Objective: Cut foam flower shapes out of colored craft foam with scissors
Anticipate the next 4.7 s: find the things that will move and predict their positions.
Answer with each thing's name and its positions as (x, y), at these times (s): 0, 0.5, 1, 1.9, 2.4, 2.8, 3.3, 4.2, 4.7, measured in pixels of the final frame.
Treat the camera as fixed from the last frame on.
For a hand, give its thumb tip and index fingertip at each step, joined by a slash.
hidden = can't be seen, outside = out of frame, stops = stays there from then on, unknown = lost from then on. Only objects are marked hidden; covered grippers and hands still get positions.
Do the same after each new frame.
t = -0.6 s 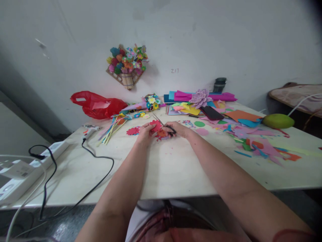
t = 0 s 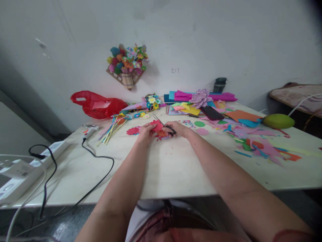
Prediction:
red foam flower: (156, 126) (156, 126) (156, 126) (156, 125) (156, 125) (155, 125) (153, 125) (150, 124) (151, 123)

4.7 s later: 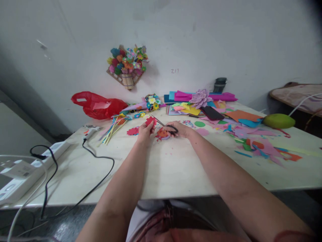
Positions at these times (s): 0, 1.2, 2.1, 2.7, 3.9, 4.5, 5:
black-handled scissors: (165, 126) (166, 127) (167, 128) (167, 128) (166, 126) (169, 120) (169, 118)
red foam flower: (151, 123) (154, 125) (154, 126) (154, 126) (154, 125) (156, 125) (162, 130)
left hand: (155, 121)/(153, 124) (158, 124)/(156, 127) (158, 125)/(156, 127) (156, 124)/(155, 126) (157, 124)/(156, 125) (158, 125)/(157, 127) (163, 129)/(161, 131)
right hand: (163, 128)/(166, 132) (164, 131)/(168, 133) (165, 133)/(169, 134) (165, 134)/(168, 134) (163, 130)/(167, 132) (166, 124)/(168, 124) (166, 125)/(165, 120)

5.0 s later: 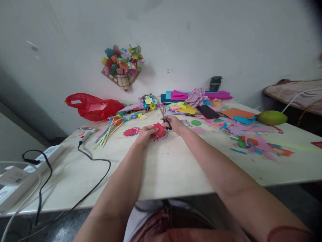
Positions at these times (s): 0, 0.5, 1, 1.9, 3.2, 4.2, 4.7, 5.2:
black-handled scissors: (165, 118) (162, 120) (167, 117) (163, 121) (160, 125) (161, 124) (164, 123) (165, 123)
red foam flower: (158, 130) (155, 126) (155, 126) (152, 125) (149, 124) (149, 124) (150, 121) (141, 121)
left hand: (160, 130)/(158, 131) (156, 127)/(155, 127) (157, 127)/(156, 127) (155, 126)/(155, 125) (152, 124)/(150, 124) (151, 124)/(150, 124) (150, 124)/(150, 124) (142, 119)/(141, 122)
right hand: (162, 125)/(162, 120) (160, 127)/(159, 122) (163, 122)/(164, 118) (161, 128)/(159, 123) (157, 127)/(160, 132) (158, 127)/(162, 131) (159, 125)/(163, 128) (160, 127)/(163, 128)

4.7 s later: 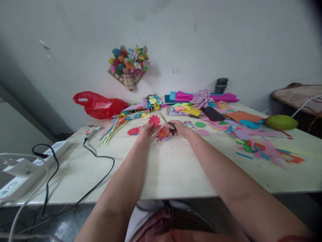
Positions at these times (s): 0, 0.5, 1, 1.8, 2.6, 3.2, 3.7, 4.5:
black-handled scissors: (168, 123) (169, 124) (169, 124) (170, 125) (174, 122) (173, 122) (172, 129) (173, 130)
red foam flower: (154, 121) (145, 121) (136, 131) hidden (138, 129) stops
orange foam circle: (164, 133) (164, 133) (164, 133) (164, 133) (164, 133) (161, 129) (161, 127) (166, 121)
left hand: (154, 123)/(153, 124) (146, 119)/(145, 121) (134, 125)/(129, 123) (143, 126)/(136, 120) (166, 136)/(160, 132) (162, 131)/(158, 129) (160, 126)/(158, 129) (164, 127)/(164, 126)
right hand: (163, 125)/(167, 128) (163, 127)/(167, 128) (164, 127)/(167, 128) (163, 129)/(167, 127) (171, 125)/(175, 124) (173, 127)/(175, 124) (173, 131)/(174, 128) (170, 121)/(170, 122)

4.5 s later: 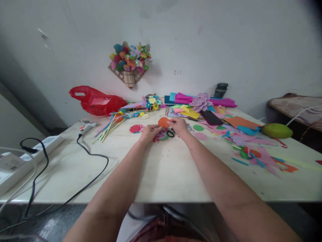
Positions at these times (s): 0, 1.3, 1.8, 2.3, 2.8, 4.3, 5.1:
orange foam circle: (164, 122) (161, 126) (162, 126) (162, 126) (160, 126) (161, 130) (161, 130)
light blue flower template: hidden (184, 129) (184, 129) (182, 128) (177, 119) (161, 125) (162, 126)
right hand: (168, 122)/(168, 123) (184, 124)/(183, 124) (181, 130)/(182, 128) (181, 128)/(181, 127) (180, 119)/(181, 118) (165, 125)/(164, 119) (164, 123)/(165, 126)

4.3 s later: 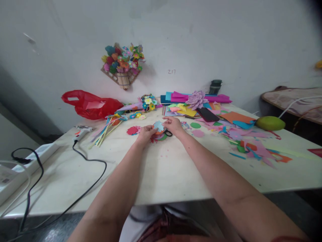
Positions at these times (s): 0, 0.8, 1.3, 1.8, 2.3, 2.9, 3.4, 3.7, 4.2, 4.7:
right hand: (162, 125)/(161, 119) (161, 123)/(162, 126) stops

